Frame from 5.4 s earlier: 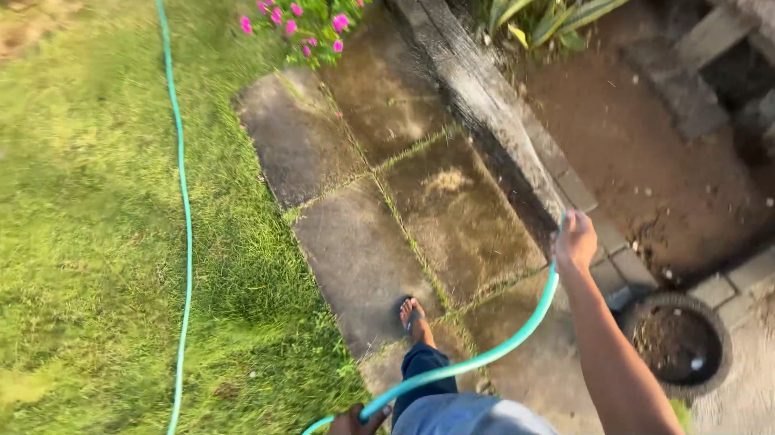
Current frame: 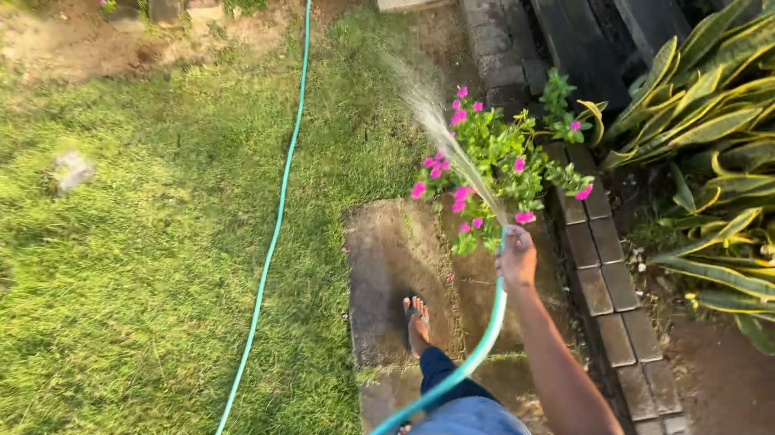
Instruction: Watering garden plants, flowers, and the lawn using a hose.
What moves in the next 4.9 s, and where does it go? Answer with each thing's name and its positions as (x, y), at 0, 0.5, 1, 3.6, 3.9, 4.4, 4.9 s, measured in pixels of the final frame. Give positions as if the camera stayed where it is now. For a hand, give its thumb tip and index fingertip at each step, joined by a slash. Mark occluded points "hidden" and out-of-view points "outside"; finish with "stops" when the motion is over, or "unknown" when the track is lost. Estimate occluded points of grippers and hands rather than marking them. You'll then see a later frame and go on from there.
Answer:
green garden hose: (470, 365) (432, 258) (380, 169) (369, 81) (364, 80) (361, 73) (365, 79)
right hand: (508, 231)/(507, 229) (503, 150)/(501, 154) (491, 88)/(484, 91) (442, 1)/(441, 8) outside outside outside

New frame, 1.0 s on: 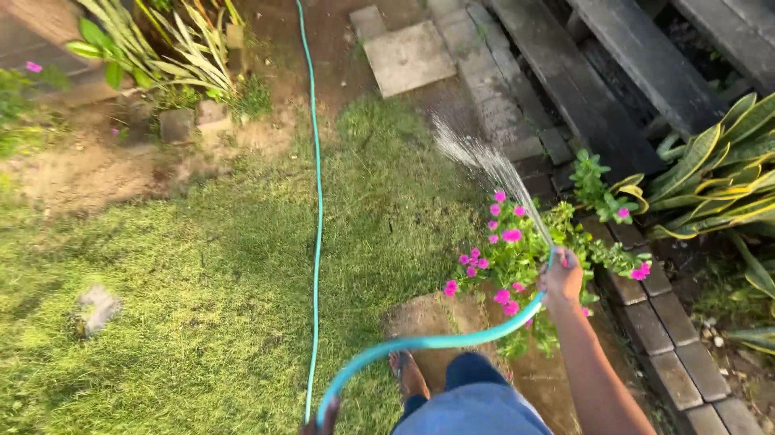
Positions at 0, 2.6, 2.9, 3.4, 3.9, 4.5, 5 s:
green garden hose: (448, 342) (414, 234) (409, 233) (406, 229) (411, 232) (418, 226) (415, 241)
right hand: (558, 245)/(551, 248) (478, 141)/(476, 145) (468, 134)/(465, 139) (456, 117)/(453, 124) (469, 128)/(467, 135) (491, 127)/(487, 133) (462, 137)/(461, 141)

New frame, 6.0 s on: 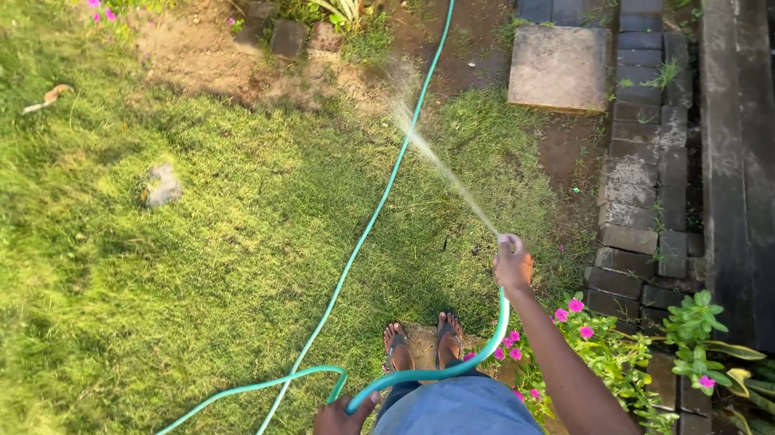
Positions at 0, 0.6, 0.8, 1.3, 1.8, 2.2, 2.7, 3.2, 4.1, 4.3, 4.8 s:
green garden hose: (448, 372) (425, 378) (415, 384) (368, 375) (352, 306) (344, 210) (330, 166) (328, 168) (358, 186) (366, 202) (358, 257)
left hand: (375, 396)/(354, 420) (361, 412)/outside (353, 417)/outside (311, 415)/(303, 432) (298, 361)/(292, 378) (310, 279)/(303, 298) (310, 255)/(302, 278) (300, 258)/(296, 280) (304, 260)/(296, 285) (302, 265)/(293, 291) (287, 294)/(280, 319)
right hand: (499, 237)/(498, 236) (453, 232)/(454, 229) (428, 234)/(428, 232) (366, 225)/(367, 225) (349, 165)/(352, 165) (336, 76)/(337, 80) (328, 15)/(329, 21) (336, 14)/(337, 19) (399, 74)/(401, 78) (400, 100)/(403, 101) (393, 152)/(395, 153)

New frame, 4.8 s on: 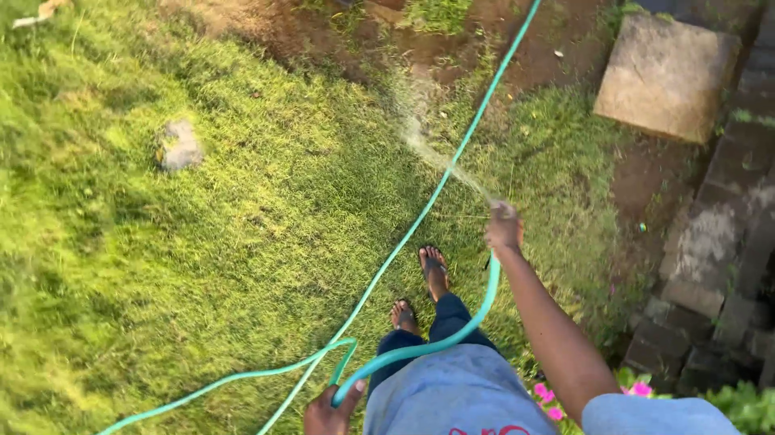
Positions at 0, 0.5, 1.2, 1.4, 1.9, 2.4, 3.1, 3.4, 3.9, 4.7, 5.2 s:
green garden hose: (441, 344) (448, 393) outside outside outside outside outside (505, 430) outside outside outside
left hand: (359, 386)/(347, 407) (357, 419)/outside outside outside outside outside outside (373, 431)/(358, 434) outside outside outside
right hand: (489, 207)/(489, 204) (565, 288)/(566, 286) (661, 366)/(658, 364) (698, 394)/(694, 394) (684, 398)/(681, 395) (633, 369)/(630, 368) (649, 378)/(650, 374) (668, 372)/(665, 368) (635, 367)/(635, 363) (662, 396)/(655, 394) (564, 397)/(565, 396)

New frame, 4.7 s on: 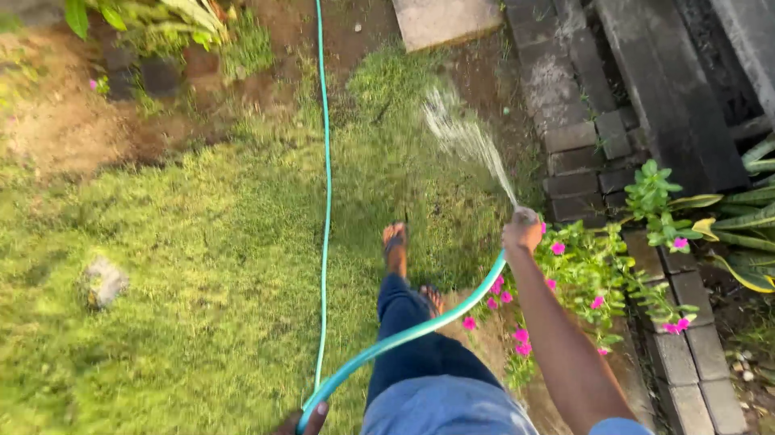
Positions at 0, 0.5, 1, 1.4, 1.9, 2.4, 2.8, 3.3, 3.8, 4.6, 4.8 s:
green garden hose: (421, 329) (412, 386) outside outside outside outside outside outside outside outside outside
left hand: (319, 401)/(312, 408) outside outside outside outside outside outside outside outside outside outside
right hand: (515, 205)/(514, 208) (475, 264)/(478, 262) (499, 334)/(498, 340) (442, 365)/(444, 358) (405, 357)/(407, 350) (363, 344)/(366, 337) (346, 335)/(350, 330) (355, 348)/(356, 339) outside outside outside

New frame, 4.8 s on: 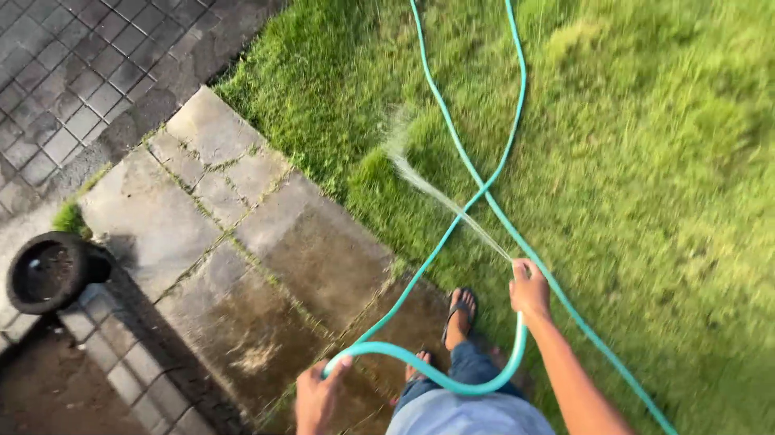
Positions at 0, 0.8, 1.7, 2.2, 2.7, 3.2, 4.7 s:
green garden hose: (448, 383) (403, 276) (351, 236) (341, 225) (342, 209) (366, 210) (415, 270)
left hand: (346, 360)/(339, 379) (306, 274)/(303, 295) (274, 261)/(277, 280) (278, 267)/(280, 290) (276, 270)/(282, 290) (290, 260)/(293, 278) (333, 224)/(317, 246)
right hand: (513, 259)/(511, 260) (464, 167)/(463, 172) (364, 120)/(367, 123) (354, 105)/(355, 111) (363, 74)/(365, 78) (424, 76)/(426, 81) (483, 205)/(485, 208)

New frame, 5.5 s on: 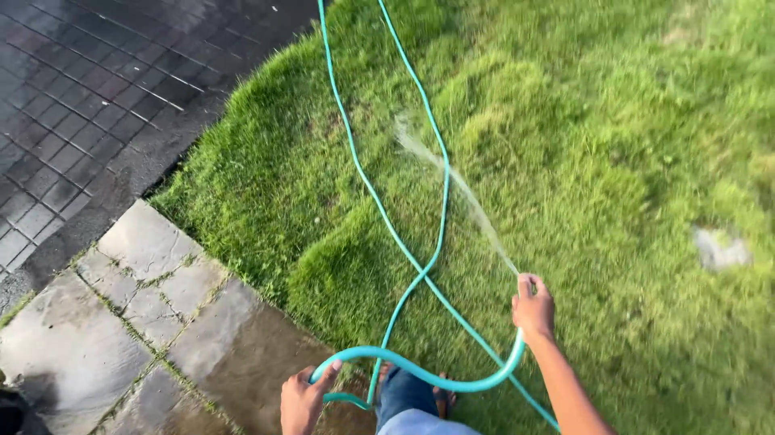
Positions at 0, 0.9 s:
green garden hose: (436, 381) (444, 237)
left hand: (335, 362)/(322, 385) (367, 238)/(355, 262)
right hand: (520, 277)/(517, 278) (499, 154)/(498, 156)

